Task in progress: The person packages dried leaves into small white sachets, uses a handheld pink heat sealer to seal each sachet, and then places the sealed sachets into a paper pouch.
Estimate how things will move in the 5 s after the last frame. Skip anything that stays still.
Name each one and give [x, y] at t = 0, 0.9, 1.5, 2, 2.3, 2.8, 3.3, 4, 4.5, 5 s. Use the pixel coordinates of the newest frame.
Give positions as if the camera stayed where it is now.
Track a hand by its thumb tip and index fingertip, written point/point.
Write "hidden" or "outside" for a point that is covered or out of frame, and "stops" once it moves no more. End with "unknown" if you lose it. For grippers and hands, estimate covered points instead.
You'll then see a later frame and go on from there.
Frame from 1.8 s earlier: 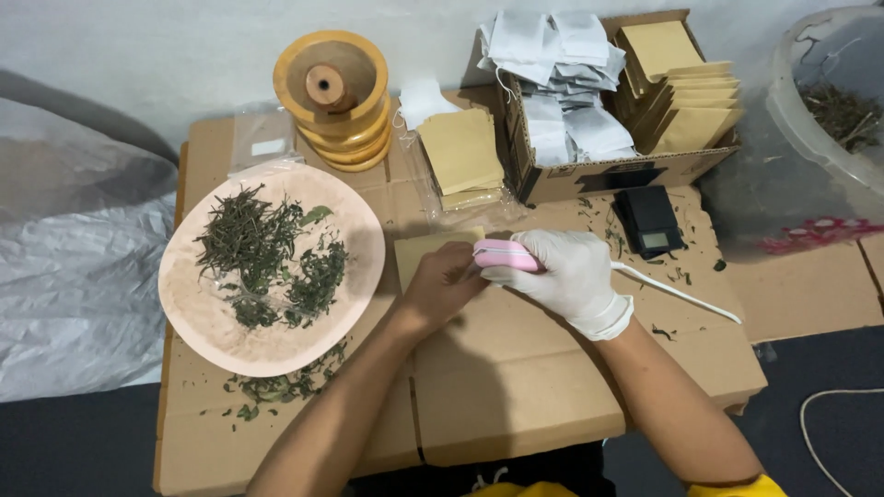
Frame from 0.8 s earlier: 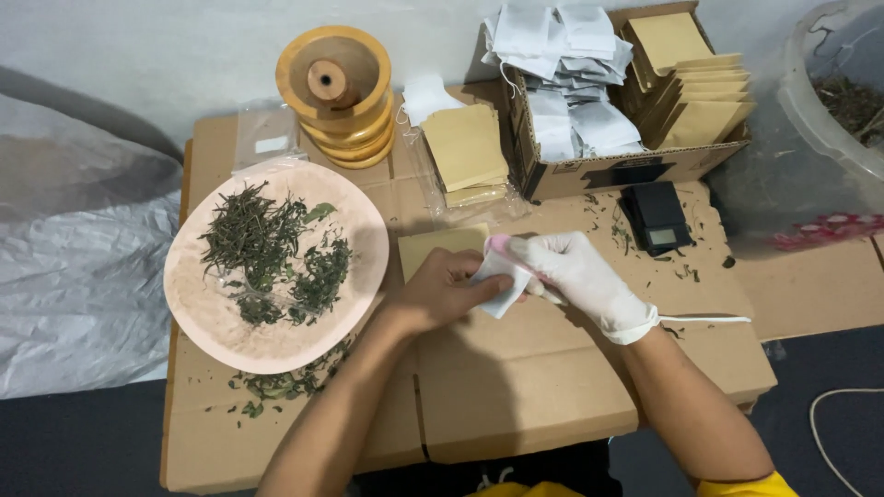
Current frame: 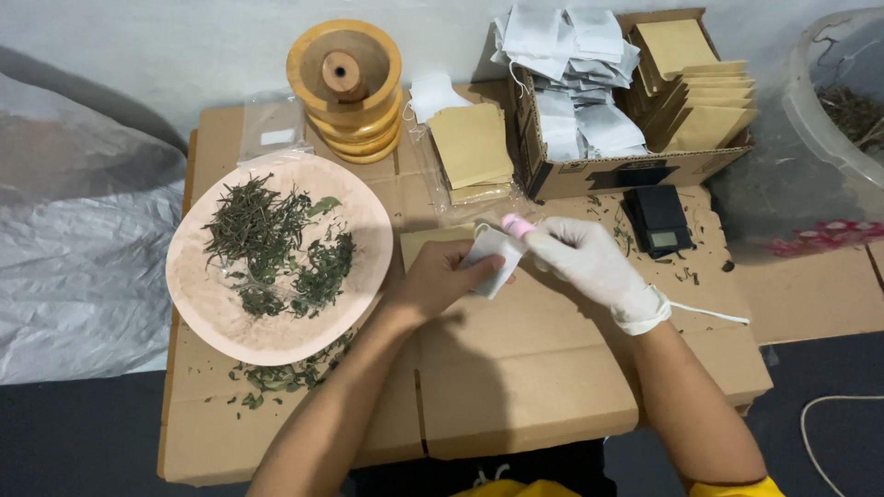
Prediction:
pink handheld heat sealer: [528, 233] [537, 231] [536, 236] [530, 237] [528, 235] [528, 233] [533, 216] [552, 200] [593, 175] [540, 231]
white filled sachet: [493, 260] [484, 239] [472, 222] [468, 212] [471, 210] [476, 212] [479, 219] [480, 220] [477, 216] [467, 208]
left hand: [501, 262]/[500, 270] [498, 246]/[494, 234] [466, 224]/[453, 193] [492, 243]/[484, 235] [493, 244]/[489, 240] [498, 249]/[497, 250] [502, 254]/[499, 257] [499, 255]/[493, 256] [497, 253]/[492, 253] [490, 239]/[488, 245]
right hand: [524, 236]/[527, 256] [521, 235]/[531, 244] [510, 241]/[527, 256] [509, 241]/[520, 254] [509, 237]/[522, 254] [513, 235]/[525, 252] [526, 216]/[535, 243] [541, 196]/[544, 226] [588, 170]/[575, 199] [522, 231]/[543, 247]

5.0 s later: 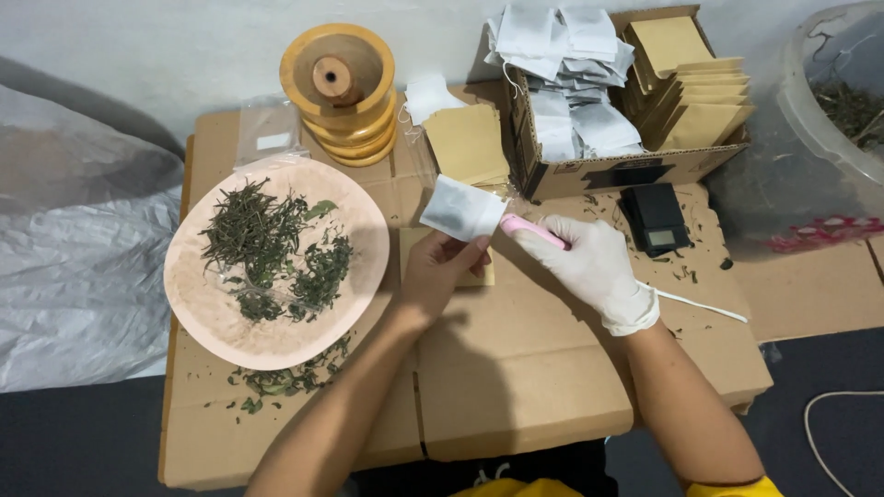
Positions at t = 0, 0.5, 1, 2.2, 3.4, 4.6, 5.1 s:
pink handheld heat sealer: [536, 232] [536, 233] [538, 230] [529, 242] [553, 217] [521, 244] [518, 244]
white filled sachet: [463, 210] [469, 212] [490, 195] hidden [466, 241] [480, 258] [479, 260]
left hand: [486, 241]/[484, 246] [491, 247]/[491, 250] [504, 271]/[502, 249] [494, 240]/[499, 231] [463, 231]/[459, 218] [488, 247]/[491, 238] [491, 246]/[496, 234]
right hand: [518, 232]/[539, 248] [516, 238]/[530, 238] [512, 241]/[535, 224] [501, 247]/[526, 231] [521, 244]/[560, 165] [498, 254]/[515, 239] [498, 256]/[516, 234]

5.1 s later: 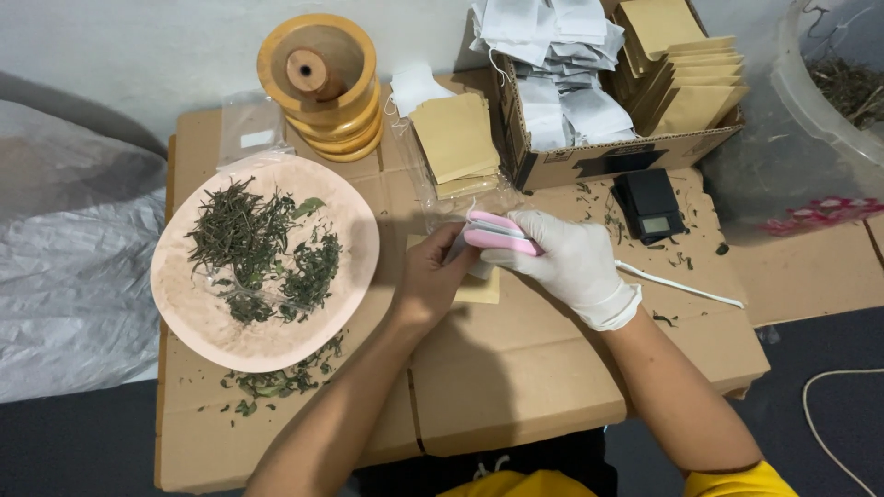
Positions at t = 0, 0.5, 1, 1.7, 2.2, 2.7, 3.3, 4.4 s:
left hand: [481, 239]/[486, 227] [479, 240]/[485, 228] [478, 239]/[485, 226] [476, 240]/[483, 230] [478, 241]/[482, 234] [479, 246]/[484, 227] [463, 244]/[474, 248] [475, 246]/[480, 244]
right hand: [489, 249]/[506, 226] [489, 247]/[504, 228] [491, 245]/[507, 232] [490, 247]/[510, 231] [490, 249]/[509, 233] [490, 247]/[515, 237] stops

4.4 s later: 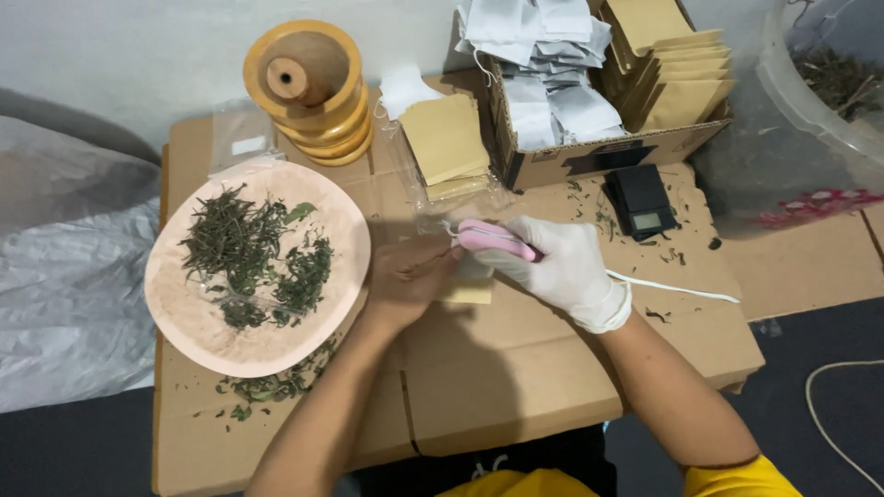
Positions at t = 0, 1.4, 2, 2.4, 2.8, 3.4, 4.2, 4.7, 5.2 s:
pink handheld heat sealer: [504, 242] [500, 240] [500, 241] [519, 218] [505, 225] [509, 244] stops
white filled sachet: [470, 265] [466, 270] [459, 250] [390, 211] [383, 205] [455, 253] [507, 210] [509, 214] [554, 165]
brown paper pouch: [459, 286] [459, 286] [459, 286] [459, 286] [459, 286] [459, 286] [458, 282] [464, 290] [452, 254]
left hand: [463, 248]/[468, 246] [454, 235]/[465, 232] [451, 234]/[457, 232] [373, 200]/[378, 198] [367, 196]/[375, 193] [461, 238]/[462, 233] [463, 316]/[468, 243] [475, 322]/[485, 262] [477, 283]/[454, 202]
right hand: [482, 253]/[503, 241] [483, 245]/[508, 251] [478, 242]/[498, 245] [492, 236]/[526, 222] [478, 246]/[508, 212] [462, 254]/[470, 242] [532, 205]/[533, 206] [521, 209]/[522, 214] [570, 175]/[569, 172]

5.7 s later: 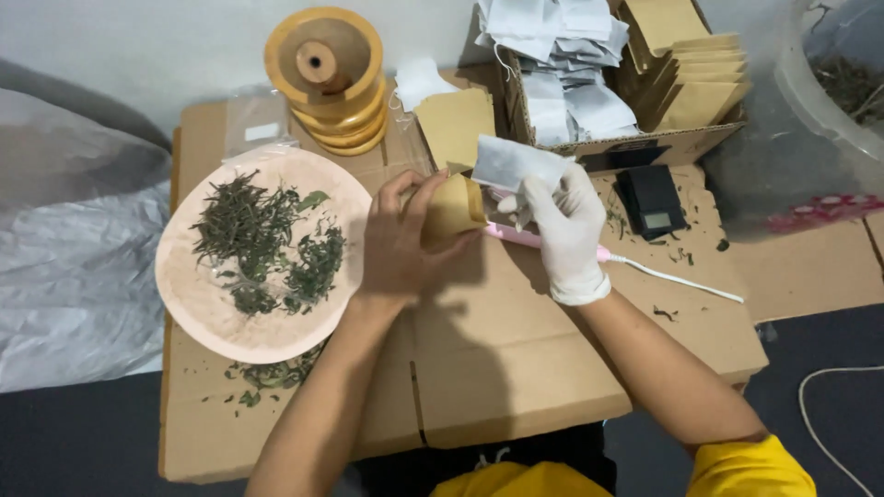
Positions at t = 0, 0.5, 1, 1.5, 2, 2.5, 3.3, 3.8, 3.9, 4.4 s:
white filled sachet: [518, 167] [504, 191] [498, 203] [495, 200] [496, 204] [497, 203] hidden hidden hidden hidden
brown paper pouch: [447, 208] [440, 201] [443, 205] [453, 208] [461, 210] [461, 210] [455, 209] [464, 217] [461, 224] [474, 252]
left hand: [471, 237]/[440, 174] [472, 228]/[436, 166] [474, 235]/[443, 167] [480, 237]/[453, 169] [487, 239]/[467, 175] [485, 236]/[465, 175] [481, 236]/[446, 172] [483, 251]/[435, 194] [480, 241]/[448, 204] [469, 211]/[462, 222]
right hand: [531, 178]/[535, 169] [517, 203]/[525, 200] [515, 207]/[523, 204] [505, 202]/[507, 204] [496, 189]/[479, 182] [517, 180]/[497, 196] [513, 227]/[490, 199] [477, 234]/[480, 207] [490, 221]/[495, 207] [493, 220]/[496, 218]

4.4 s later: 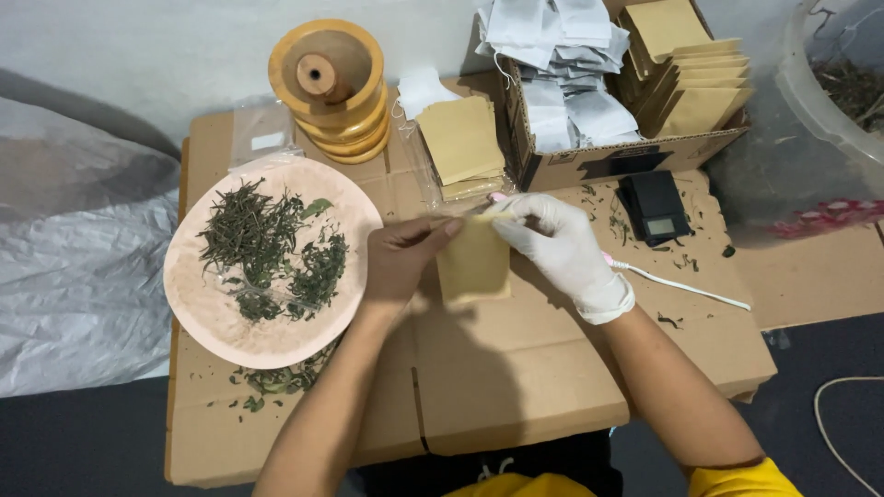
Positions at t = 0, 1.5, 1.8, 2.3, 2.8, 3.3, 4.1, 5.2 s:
pink handheld heat sealer: [533, 225] [533, 225] [533, 225] [499, 243] [515, 232] [474, 236] [496, 219] [484, 226]
brown paper pouch: [472, 257] [470, 255] [471, 257] [427, 232] [410, 221] [442, 248] [460, 248] [459, 263]
left hand: [468, 216]/[460, 227] [467, 224]/[460, 210] [476, 233]/[467, 211] [419, 208]/[413, 198] [386, 202]/[387, 197] [441, 219]/[434, 205] [441, 215]/[432, 205] [458, 221]/[447, 215]
right hand: [491, 225]/[494, 222] [482, 223]/[485, 211] [481, 224]/[483, 218] [498, 218]/[498, 212] [505, 252]/[540, 203] [479, 228]/[487, 172] [482, 230]/[505, 229] [472, 245]/[496, 241]

